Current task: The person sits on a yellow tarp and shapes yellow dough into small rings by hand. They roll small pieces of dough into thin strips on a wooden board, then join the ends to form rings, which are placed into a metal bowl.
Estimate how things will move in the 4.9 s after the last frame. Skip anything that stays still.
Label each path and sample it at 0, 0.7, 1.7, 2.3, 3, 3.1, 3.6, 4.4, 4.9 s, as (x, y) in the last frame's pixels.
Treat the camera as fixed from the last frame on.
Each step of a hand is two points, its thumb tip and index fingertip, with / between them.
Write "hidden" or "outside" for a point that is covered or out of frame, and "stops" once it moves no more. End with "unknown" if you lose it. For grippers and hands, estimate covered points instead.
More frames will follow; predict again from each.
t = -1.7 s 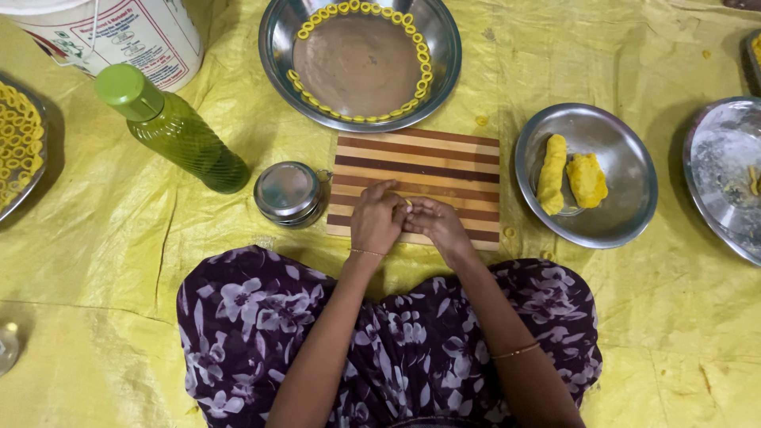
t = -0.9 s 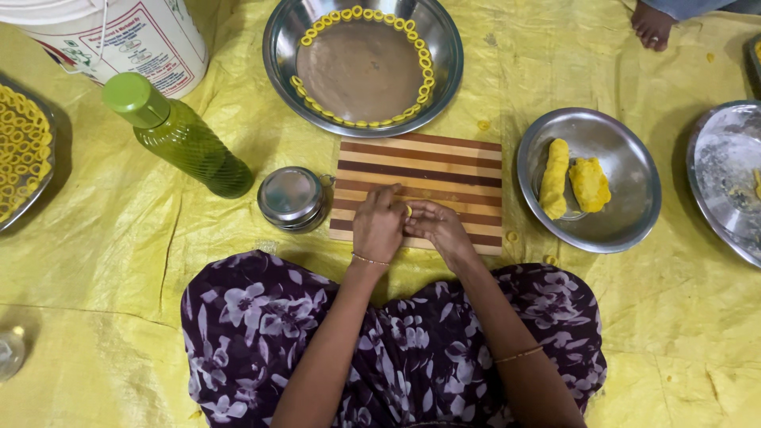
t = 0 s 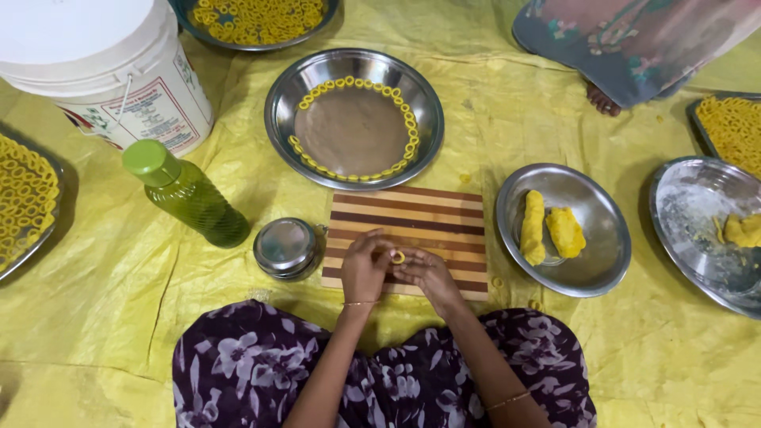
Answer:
small yellow dough ring: (398, 257) (339, 157) (300, 131) (294, 129) stops
left hand: (390, 253)/(387, 244) (366, 235)/(369, 226) (372, 244)/(369, 234) (361, 235)/(359, 225) (363, 254)/(363, 247) (363, 254)/(364, 248) (364, 257)/(365, 250) (368, 251)/(369, 247) (369, 249)/(370, 243)
right hand: (404, 264)/(397, 251) (345, 155)/(344, 151) (309, 129)/(300, 114) (359, 163)/(357, 153) (542, 251)/(546, 246) (560, 232)/(564, 226) (566, 241)/(569, 237) (548, 251)/(556, 244) (546, 255)/(559, 247)

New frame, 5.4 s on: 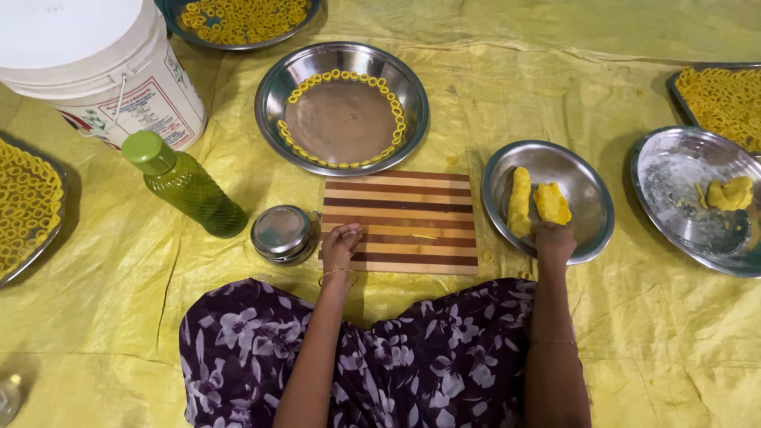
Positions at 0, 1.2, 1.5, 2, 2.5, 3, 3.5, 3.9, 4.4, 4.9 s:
left hand: (354, 231)/(356, 226) (359, 229)/(360, 224) (358, 228)/(359, 224) (360, 229)/(362, 225) (368, 239)/(368, 231) (356, 255)/(353, 221) (359, 253)/(353, 221) (358, 252)/(351, 221) (363, 261)/(351, 224) (361, 262)/(351, 226)
right hand: (535, 226)/(537, 224) (418, 238)/(422, 226) (417, 239)/(421, 237) (429, 231)/(425, 224) (429, 227)/(431, 227) (373, 230)/(382, 202) (370, 224)/(378, 193) (391, 202)/(405, 175) (378, 216)/(390, 189) (378, 218)/(389, 187)

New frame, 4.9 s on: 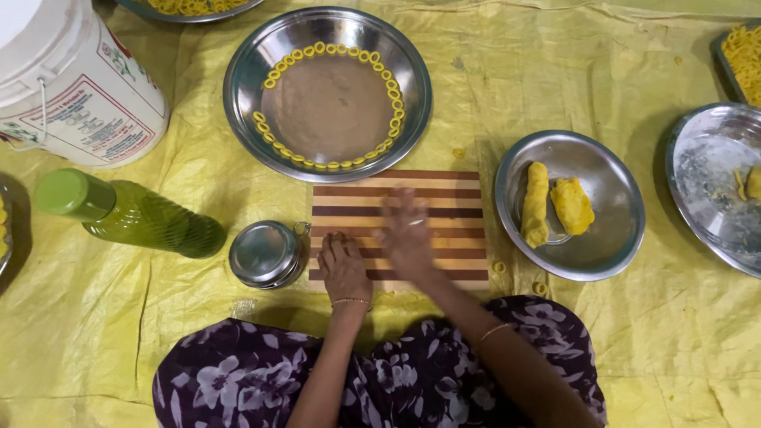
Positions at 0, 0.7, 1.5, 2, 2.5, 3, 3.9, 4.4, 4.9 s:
left hand: (359, 278)/(346, 237) (357, 275)/(348, 238) (358, 255)/(365, 204) (359, 247)/(363, 203) (355, 239)/(361, 201) (357, 249)/(362, 204) (359, 245)/(362, 204) stops
right hand: (376, 229)/(388, 194) (370, 225)/(379, 194) (436, 203)/(454, 174) (446, 194)/(464, 170) (431, 199)/(451, 170) (407, 208)/(421, 178) (396, 218)/(409, 185) (422, 204)/(439, 175) (426, 200)/(441, 171)

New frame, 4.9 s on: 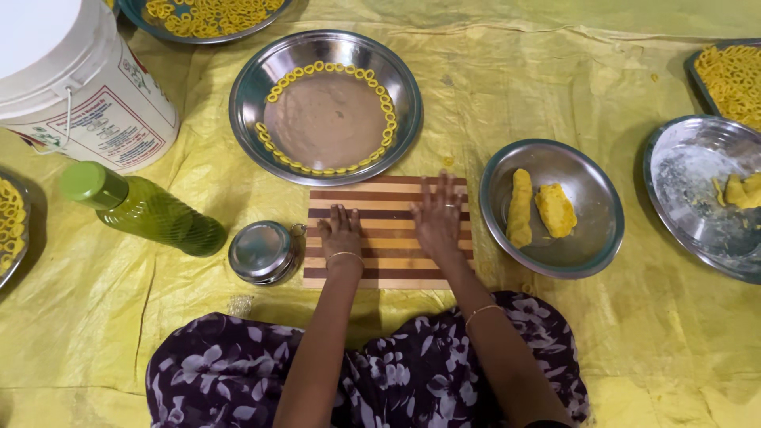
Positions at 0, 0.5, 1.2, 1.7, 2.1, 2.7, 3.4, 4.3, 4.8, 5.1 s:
right hand: (413, 202)/(427, 175) (407, 204)/(420, 180) (422, 194)/(440, 174) (415, 193)/(431, 169) (371, 223)/(377, 193) (381, 219)/(394, 192) (362, 233)/(366, 203) (413, 189)/(432, 167) (433, 188)/(449, 166) (385, 217)/(399, 187)

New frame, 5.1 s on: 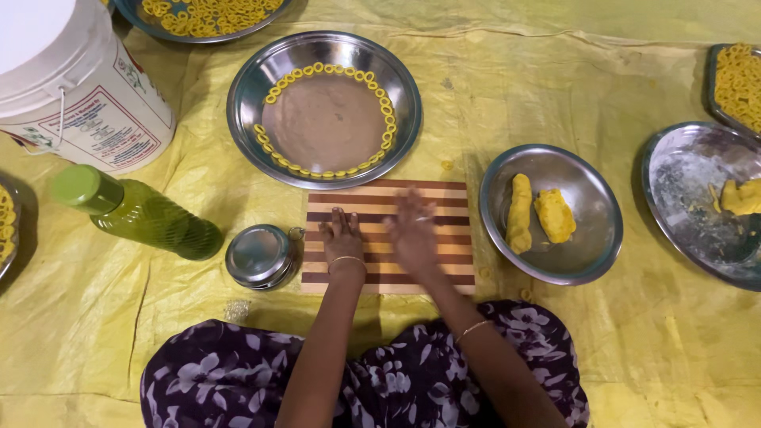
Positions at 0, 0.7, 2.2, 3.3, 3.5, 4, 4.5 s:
small yellow dough piece: (430, 230) (431, 224) (389, 276) (386, 269) (387, 271) stops
left hand: (352, 251)/(354, 211) (349, 270)/(345, 220) (373, 275)/(378, 267) (381, 269)/(378, 263) (384, 272)/(380, 267) (384, 278)/(385, 271) (384, 285)/(387, 278)
right hand: (387, 220)/(401, 190) (443, 237)/(449, 222) (401, 282)/(403, 274) (395, 279)/(393, 272) (399, 276)/(396, 272) (405, 272)/(399, 275) (406, 270)/(401, 273)

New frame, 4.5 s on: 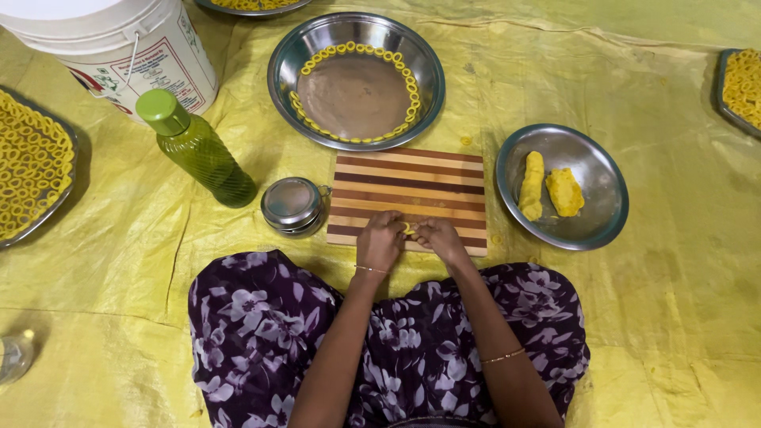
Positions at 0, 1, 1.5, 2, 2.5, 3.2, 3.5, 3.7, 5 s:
small yellow dough piece: (407, 228) (395, 216) (396, 214) (393, 212) (395, 212) (391, 212) (390, 209) (390, 209) (404, 225)
left hand: (401, 234)/(403, 228) (400, 221)/(394, 216) (397, 221)/(396, 215) (396, 219)/(395, 214) (396, 214)/(396, 212) (391, 211)/(392, 210) (392, 217)/(393, 211) (392, 217)/(392, 210) (399, 230)/(397, 222)
right hand: (419, 228)/(414, 231) (437, 217)/(436, 214) (434, 217)/(434, 215) (428, 217)/(434, 214) (431, 216)/(434, 214) (428, 215)/(432, 214) (430, 215)/(433, 212) (430, 215)/(434, 213) (409, 232)/(400, 227)

